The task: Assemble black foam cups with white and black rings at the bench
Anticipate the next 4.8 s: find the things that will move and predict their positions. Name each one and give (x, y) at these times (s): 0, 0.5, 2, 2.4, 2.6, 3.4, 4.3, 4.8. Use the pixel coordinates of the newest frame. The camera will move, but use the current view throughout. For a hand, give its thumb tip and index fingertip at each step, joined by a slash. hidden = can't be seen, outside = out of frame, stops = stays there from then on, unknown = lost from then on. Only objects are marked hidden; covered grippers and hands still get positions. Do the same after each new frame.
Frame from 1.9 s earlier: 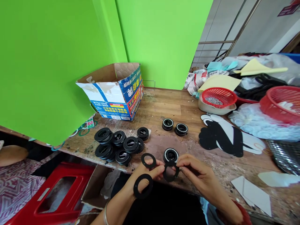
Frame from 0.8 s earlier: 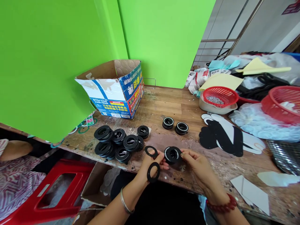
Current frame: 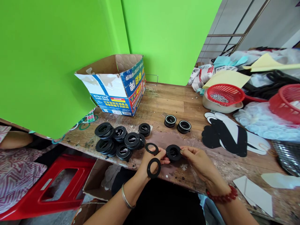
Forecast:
flat black ring: (174, 152) (174, 152) (173, 151) (155, 136) stops
flat black ring: (151, 148) (152, 148) (150, 149) (146, 159) (149, 160) hidden (181, 158) (171, 156)
flat black ring: (154, 168) (155, 168) (154, 171) (146, 187) (148, 187) hidden (149, 184) (150, 177)
black foam cup with white ring: (173, 153) (173, 153) (173, 153) (155, 138) stops
black foam cup with white ring: (170, 121) (170, 121) (170, 121) (170, 121) (169, 121) (170, 158) stops
left hand: (170, 150)/(165, 153) (172, 151)/(165, 152) (165, 150)/(162, 149) (163, 163)/(159, 162) (166, 166)/(164, 163) unknown
right hand: (179, 151)/(177, 152) (179, 151)/(177, 152) (169, 155)/(172, 147) (155, 137)/(158, 130) (171, 124)/(170, 123) (173, 177)/(169, 179) (186, 155)/(187, 162) (176, 154)/(175, 156)

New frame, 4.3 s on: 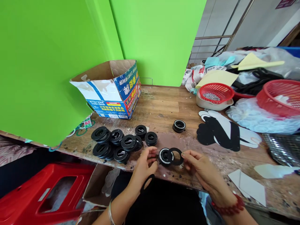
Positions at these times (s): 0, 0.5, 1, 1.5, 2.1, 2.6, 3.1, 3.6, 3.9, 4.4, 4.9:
flat black ring: (175, 156) (166, 155) (166, 155) (166, 155) (166, 155) (166, 156) (149, 134) stops
flat black ring: (147, 184) (147, 177) (147, 177) (148, 177) (150, 173) (147, 171) (141, 176) (146, 170) (153, 176) (182, 158) (177, 161)
black foam cup with white ring: (165, 157) (165, 157) (165, 157) (165, 157) (166, 157) (166, 157) (149, 135) stops
black foam cup with white ring: (179, 126) (179, 126) (179, 126) (179, 126) (179, 126) (179, 126) (179, 126) (172, 147) (171, 161) stops
left hand: (158, 163)/(157, 151) (162, 154)/(160, 159) (162, 154)/(159, 159) (162, 153)/(159, 158) (165, 153)/(160, 153) (154, 147)/(158, 152) (155, 152)/(155, 157) (159, 148)/(159, 153) (164, 150)/(163, 157) (160, 150)/(159, 155) (171, 158)/(167, 163)
right hand: (180, 153)/(183, 160) (171, 152)/(171, 155) (171, 152)/(170, 153) (170, 151)/(171, 155) (169, 149)/(175, 155) (163, 162)/(162, 152) (150, 137)/(153, 124) (175, 151)/(174, 151) (161, 183)/(150, 178) (186, 162)/(189, 168) (183, 159)/(184, 165)

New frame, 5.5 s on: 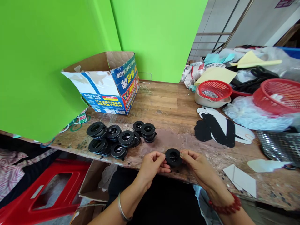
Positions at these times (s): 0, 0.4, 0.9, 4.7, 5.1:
stack of black foam cups: (127, 139) (127, 139) (127, 139) (128, 139) (132, 121)
left hand: (170, 154)/(165, 159) (170, 153)/(165, 159) (171, 153)/(166, 152) (104, 146)/(100, 128) unknown
right hand: (179, 153)/(180, 160) (178, 153)/(181, 160) (178, 153)/(183, 161) (128, 149)/(121, 138) (133, 127)/(132, 114)

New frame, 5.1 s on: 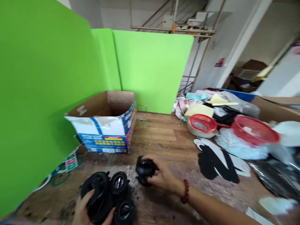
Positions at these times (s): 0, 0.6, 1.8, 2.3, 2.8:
stack of black foam cups: (146, 171) (113, 111) hidden hidden hidden
bunch of black foam cups: (98, 190) (96, 188) (35, 159) hidden hidden
short stack of black foam cups: (119, 184) (119, 184) hidden hidden (112, 104)
right hand: (144, 176)/(142, 159) (115, 115)/(110, 112) unknown

